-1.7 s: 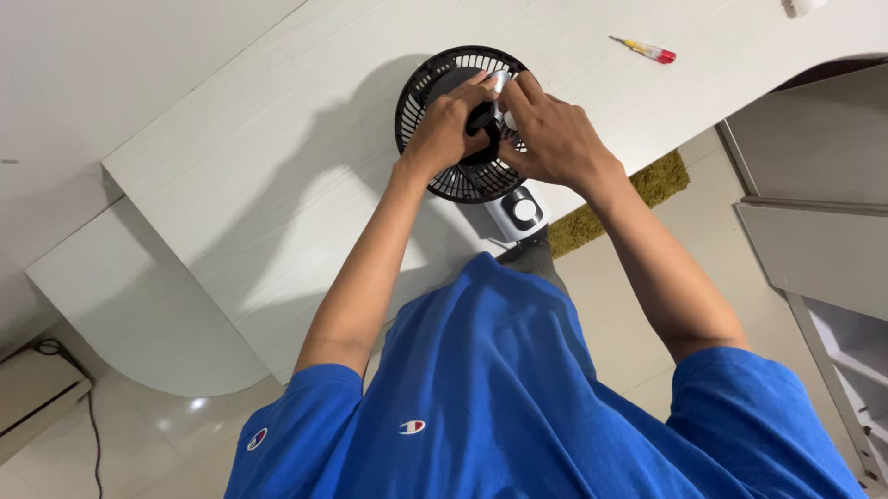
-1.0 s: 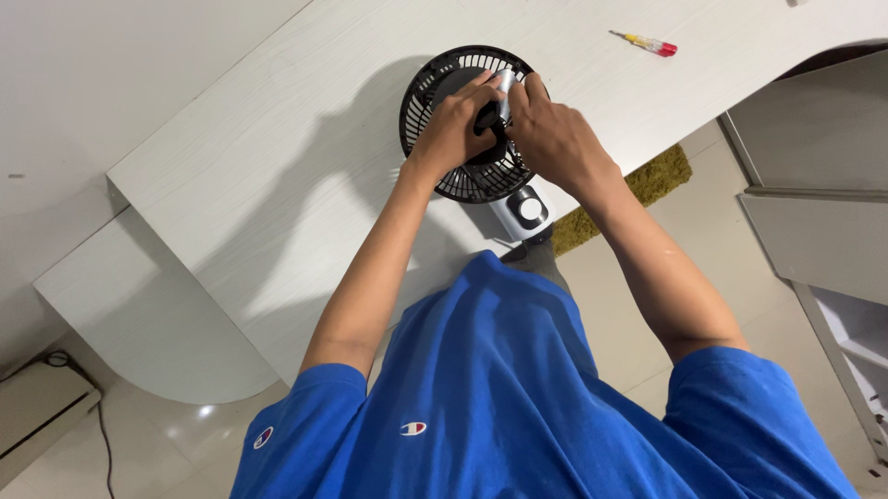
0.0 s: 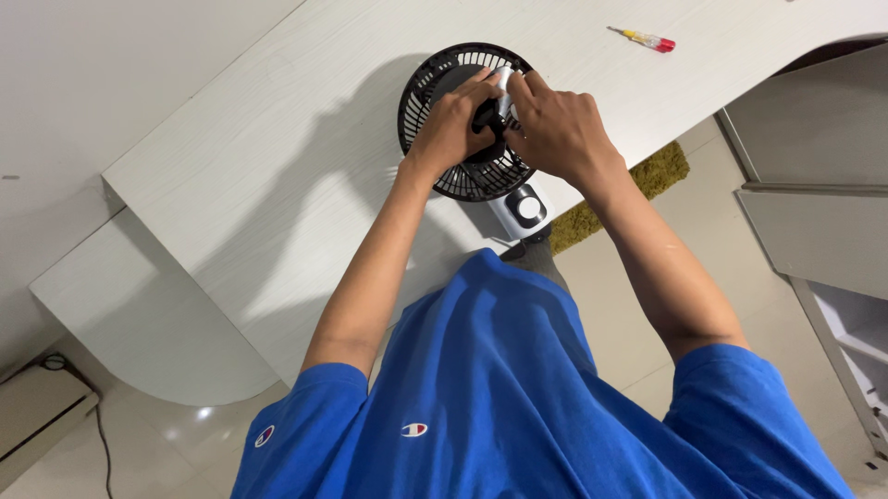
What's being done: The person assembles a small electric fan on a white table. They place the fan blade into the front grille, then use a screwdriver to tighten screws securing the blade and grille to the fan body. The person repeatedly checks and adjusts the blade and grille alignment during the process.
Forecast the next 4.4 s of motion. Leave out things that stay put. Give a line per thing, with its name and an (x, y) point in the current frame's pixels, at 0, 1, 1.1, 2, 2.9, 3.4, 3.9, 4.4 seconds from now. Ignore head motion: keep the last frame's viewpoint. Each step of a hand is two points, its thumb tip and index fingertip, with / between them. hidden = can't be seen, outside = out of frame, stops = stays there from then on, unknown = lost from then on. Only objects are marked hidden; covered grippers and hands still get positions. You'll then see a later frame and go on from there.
right hand: (511, 130)/(522, 89) (507, 129)/(526, 96) (506, 128)/(531, 98) (506, 128)/(516, 95) (510, 129)/(526, 95) (511, 133)/(516, 99) (509, 133)/(514, 108) (506, 134)/(522, 112)

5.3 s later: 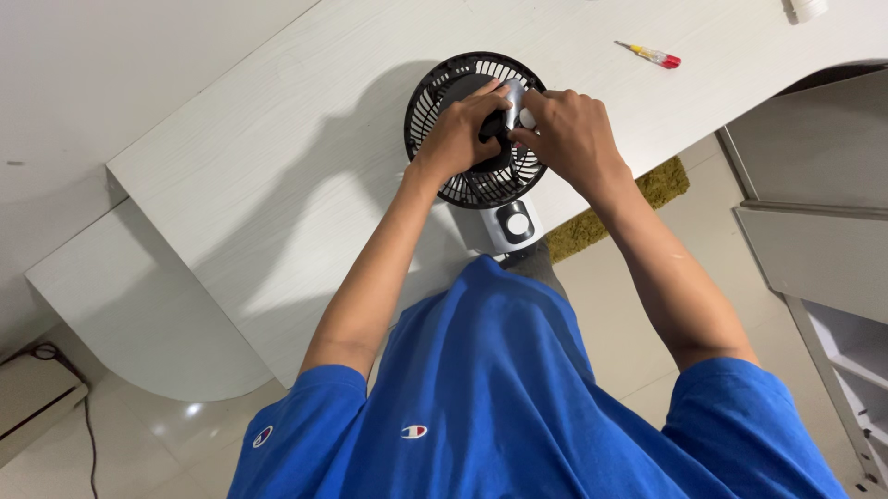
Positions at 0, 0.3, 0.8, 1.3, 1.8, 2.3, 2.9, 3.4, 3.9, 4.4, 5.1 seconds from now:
right hand: (513, 136)/(532, 112) (516, 143)/(518, 112) (518, 135)/(527, 108) (516, 132)/(522, 102) (520, 130)/(522, 101) (518, 130)/(532, 111) (526, 133)/(529, 107) (520, 133)/(534, 108) (521, 130)/(527, 101) (520, 137)/(522, 92) (522, 139)/(511, 104)

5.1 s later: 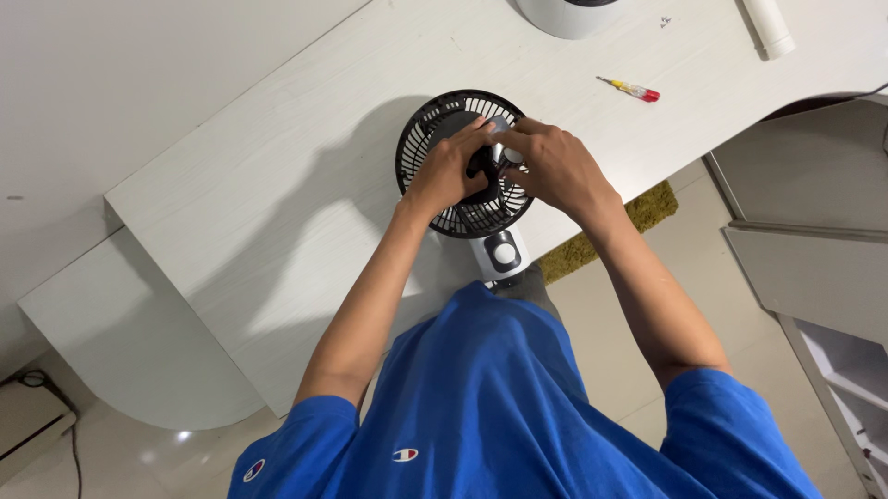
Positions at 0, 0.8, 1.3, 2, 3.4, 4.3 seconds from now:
small black and white fan: (466, 165) (465, 165) (465, 165) (465, 166) (463, 157) (445, 190)
stars-and-stripes handled screwdriver: (511, 158) (508, 165) (505, 163) (506, 154) (506, 158) (651, 172)
left hand: (486, 173)/(497, 134) (484, 177)/(493, 143) (486, 177)/(494, 139) (481, 178)/(491, 147) (475, 174)/(485, 138) (559, 189)/(558, 185)
right hand: (507, 173)/(497, 141) (504, 171)/(500, 133) (507, 171)/(495, 146) (498, 171)/(518, 147) (487, 161)/(526, 162) (694, 156)/(696, 157)

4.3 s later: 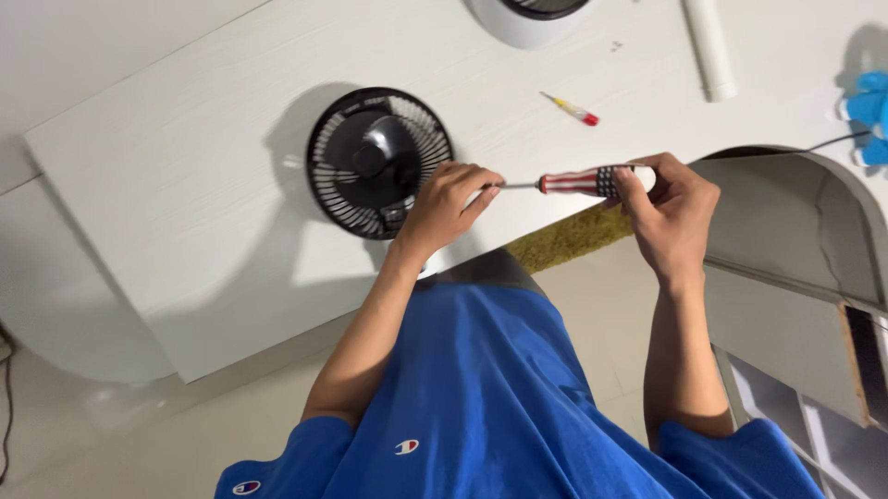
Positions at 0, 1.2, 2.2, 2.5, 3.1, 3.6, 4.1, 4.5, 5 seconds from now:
stars-and-stripes handled screwdriver: (580, 182) (669, 103) (680, 98) (684, 96) (682, 96) (677, 97) (678, 95) (676, 100) (640, 158)
small silver screw: hidden hidden (656, 38) (656, 38) (656, 38) (642, 53) (639, 48) (631, 63) (618, 85)
left hand: (496, 190)/(497, 186) (646, 56)/(643, 38) (663, 52)/(650, 42) (661, 49)/(649, 38) (661, 49)/(644, 42) (642, 62)/(637, 55) (630, 62)/(628, 51) (632, 64)/(628, 62) (595, 90)/(600, 87)
right hand: (620, 169)/(623, 171) (667, 114)/(670, 120) (678, 104)/(674, 112) (681, 102)/(677, 110) (678, 103)/(675, 110) (674, 103)/(670, 112) (675, 100)/(671, 109) (671, 105)/(671, 115) (632, 166)/(640, 166)

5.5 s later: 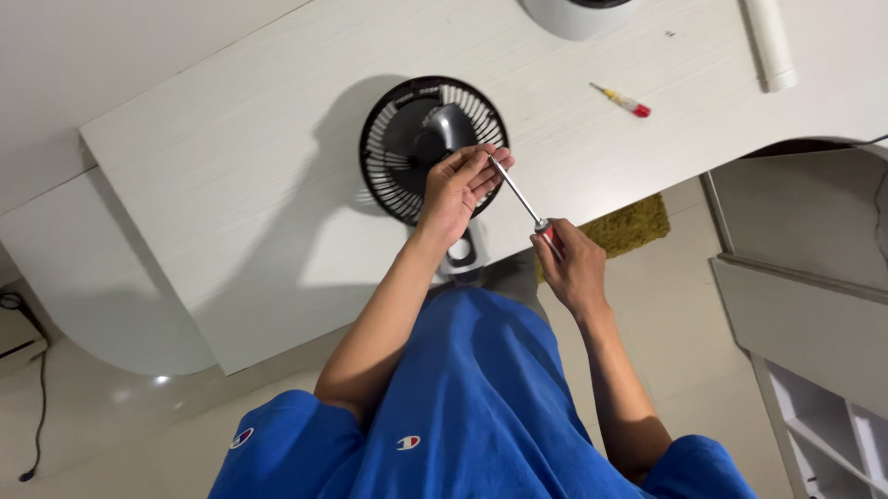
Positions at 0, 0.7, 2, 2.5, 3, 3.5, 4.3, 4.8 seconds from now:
small black and white fan: (434, 152) (434, 152) (434, 152) (434, 152) (434, 152) (434, 152) (467, 153) (467, 151)
stars-and-stripes handled screwdriver: (542, 227) (502, 251) (482, 238) (483, 233) (486, 229) (488, 228) stops
small silver screw: (490, 157) (444, 190) (461, 193) (462, 189) hidden hidden hidden hidden
left hand: (479, 154)/(491, 152) (437, 187)/(447, 183) (454, 179)/(461, 181) (453, 179)/(457, 179) (446, 191)/(452, 187) (413, 158)/(415, 147) (479, 163)/(496, 136) (484, 162)/(501, 135)
right hand: (534, 237)/(546, 231) (499, 262)/(509, 249) (487, 254)/(496, 246) (486, 247)/(495, 236) (490, 243)/(498, 229) (491, 242)/(496, 229) (488, 232)/(497, 230) (485, 229)/(497, 230)

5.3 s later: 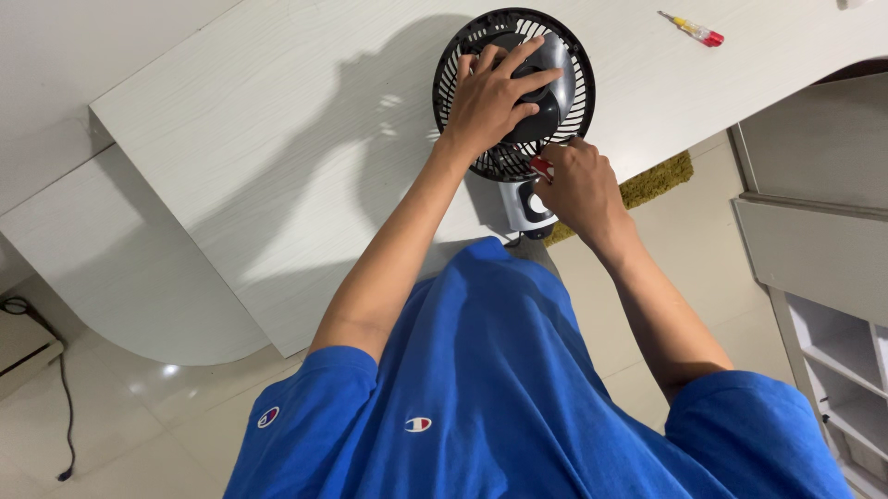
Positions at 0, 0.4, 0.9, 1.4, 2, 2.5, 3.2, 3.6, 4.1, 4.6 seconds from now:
small black and white fan: (513, 98) (513, 100) (507, 100) (509, 101) (508, 100) (508, 102) (502, 102) (509, 102) (497, 109) (489, 112)
stars-and-stripes handled screwdriver: (541, 166) (539, 146) (532, 151) (527, 153) (520, 147) (530, 137) (531, 138) (538, 138) (542, 140) (547, 133)
left hand: (536, 108)/(556, 74) (535, 112)/(554, 70) (534, 103)/(528, 63) (544, 96)/(518, 59) (535, 107)/(516, 64) (541, 111)/(512, 62) (432, 109)/(408, 87) (437, 126)/(426, 105) (452, 163)/(437, 154) (470, 183)/(452, 173)
right hand: (544, 176)/(547, 165) (528, 152)/(543, 136) (525, 161)/(544, 139) (521, 166)/(542, 148) (508, 174)/(520, 151) (527, 142)/(541, 117) (533, 148)/(542, 125) (528, 145)/(543, 120) (536, 147)/(555, 126) (545, 137)/(563, 114)

